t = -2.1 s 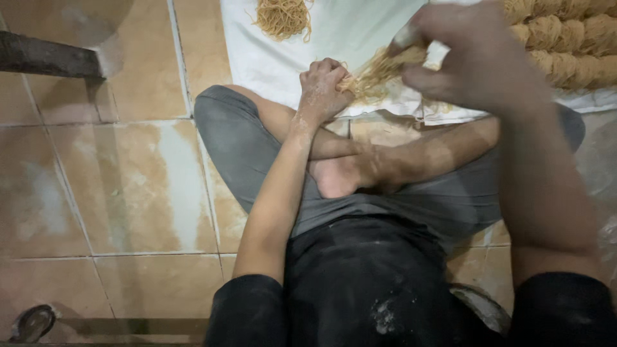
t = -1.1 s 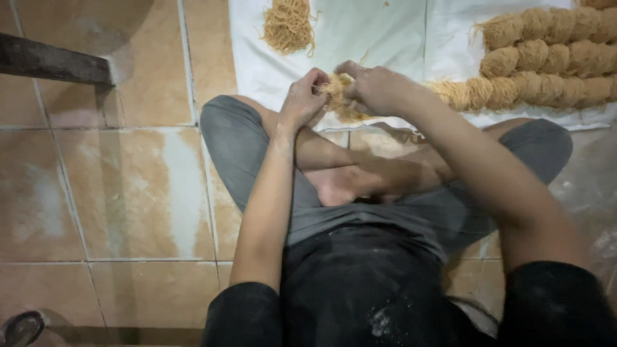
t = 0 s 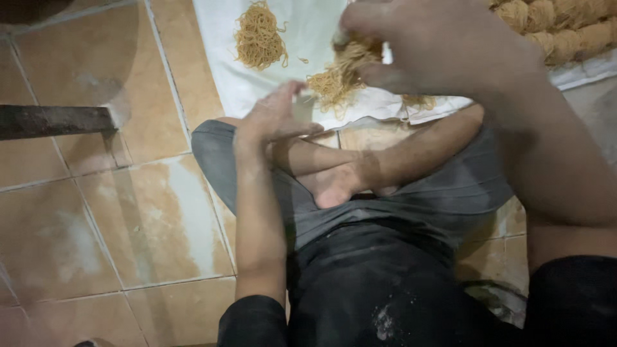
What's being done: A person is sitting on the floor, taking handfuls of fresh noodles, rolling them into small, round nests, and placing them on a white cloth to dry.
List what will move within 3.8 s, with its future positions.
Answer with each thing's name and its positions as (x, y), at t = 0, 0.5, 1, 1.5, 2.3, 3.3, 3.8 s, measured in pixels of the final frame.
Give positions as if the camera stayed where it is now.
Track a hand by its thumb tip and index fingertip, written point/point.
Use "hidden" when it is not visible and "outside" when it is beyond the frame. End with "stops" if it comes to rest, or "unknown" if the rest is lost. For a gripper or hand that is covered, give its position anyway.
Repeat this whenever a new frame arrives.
bunch of yellow noodles: (347, 69) (309, 81) (267, 106) (261, 105) (252, 93) (324, 70) (283, 72)
left hand: (325, 137)/(308, 95) (337, 99)/(318, 59) (282, 99)/(279, 107) (271, 92)/(270, 99) (256, 79)/(257, 82) (325, 58)/(352, 45) (304, 71)/(296, 68)
right hand: (371, 72)/(349, 44) (309, 103)/(300, 67) (322, 65)/(326, 61) (351, 102)/(349, 89) (358, 110)/(355, 95) (345, 65)/(337, 37) (342, 132)/(343, 111)

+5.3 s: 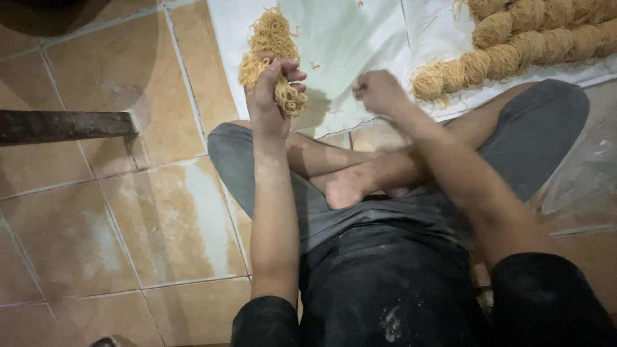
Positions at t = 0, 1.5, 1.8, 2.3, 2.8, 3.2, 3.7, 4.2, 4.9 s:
bunch of yellow noodles: (272, 83) (349, 73) (345, 82) (338, 82) (350, 90) (341, 78) (338, 83) (349, 86) (322, 84)
left hand: (275, 68)/(273, 63) (332, 43)/(349, 69) (336, 50)/(372, 56) (356, 68)/(340, 64) (352, 59)/(364, 71) (322, 52)/(337, 72) (319, 55)/(342, 79) (339, 58)/(357, 53) (310, 67)/(326, 73)
right hand: (355, 100)/(351, 100) (357, 76)/(355, 67) (343, 69)/(349, 80) (359, 114)/(346, 106) (359, 105)/(359, 73) (342, 88)/(339, 72) (343, 123)/(337, 98) (351, 104)/(344, 66) (321, 90)/(331, 91)

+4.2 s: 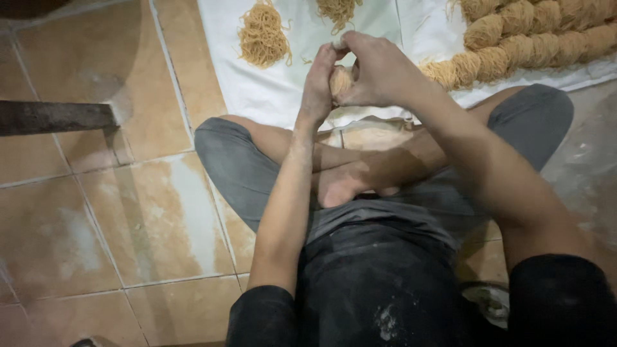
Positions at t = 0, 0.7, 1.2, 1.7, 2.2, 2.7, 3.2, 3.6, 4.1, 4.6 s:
bunch of yellow noodles: (340, 83) (312, 80) (330, 99) (338, 110) (359, 89) (416, 87) (414, 89) (412, 92) (396, 87) (396, 87)
left hand: (331, 54)/(349, 49) (300, 62)/(317, 69) (322, 74)/(334, 80) (344, 83)/(353, 90) (382, 86)/(357, 55) (425, 102)/(427, 62) (438, 109)/(415, 65) (437, 96)/(416, 78) (371, 103)/(354, 69) (300, 110)/(302, 100)
right hand: (342, 102)/(336, 62) (312, 87)/(322, 88) (333, 122)/(327, 90) (338, 110)/(344, 108) (429, 78)/(431, 62) (433, 59)/(431, 50) (434, 63)/(429, 55) (419, 75)/(416, 73) (422, 57)/(421, 52) (330, 45)/outside

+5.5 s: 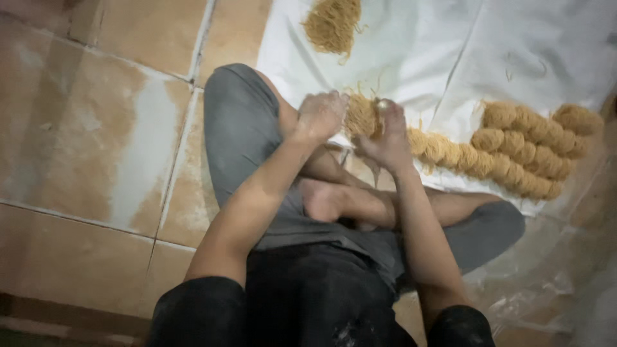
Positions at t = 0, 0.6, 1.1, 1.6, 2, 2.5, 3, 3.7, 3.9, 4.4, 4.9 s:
bunch of yellow noodles: (361, 116) (362, 112) (363, 113) (367, 111) (369, 104) (361, 101) (376, 102) (359, 108) (358, 106) (359, 111) (386, 107)
left hand: (339, 114)/(342, 117) (362, 135)/(365, 105) (358, 110)/(362, 98) (359, 136)/(368, 113) (376, 106)/(364, 113) (352, 74)/(342, 64) (380, 111)/(389, 97) (336, 113)/(335, 105) (333, 114)/(332, 107) (331, 109)/(331, 102) (388, 127)/(389, 79)
right hand: (360, 139)/(377, 106) (361, 139)/(377, 117) (383, 123)/(387, 133) (392, 125)/(391, 116) (378, 123)/(383, 113) (406, 101)/(400, 96) (387, 118)/(389, 104) (378, 131)/(384, 122) (378, 121)/(385, 110) (380, 119)/(379, 99) (416, 121)/(411, 98)

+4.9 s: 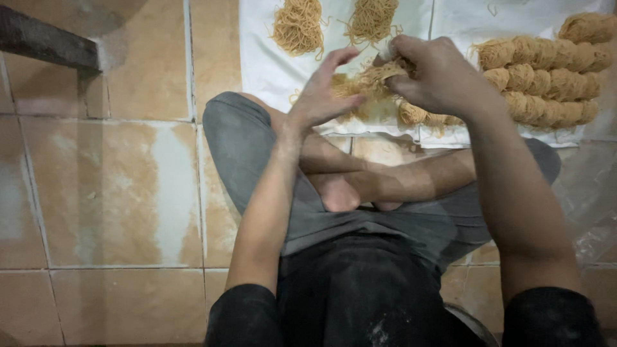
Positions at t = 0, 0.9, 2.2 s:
bunch of yellow noodles: (368, 85) (341, 98) (381, 90)
left hand: (372, 102)/(360, 59) (305, 94)/(311, 87) (382, 113)/(384, 60)
right hand: (395, 88)/(384, 69) (388, 122)/(403, 125) (401, 106)/(396, 76)

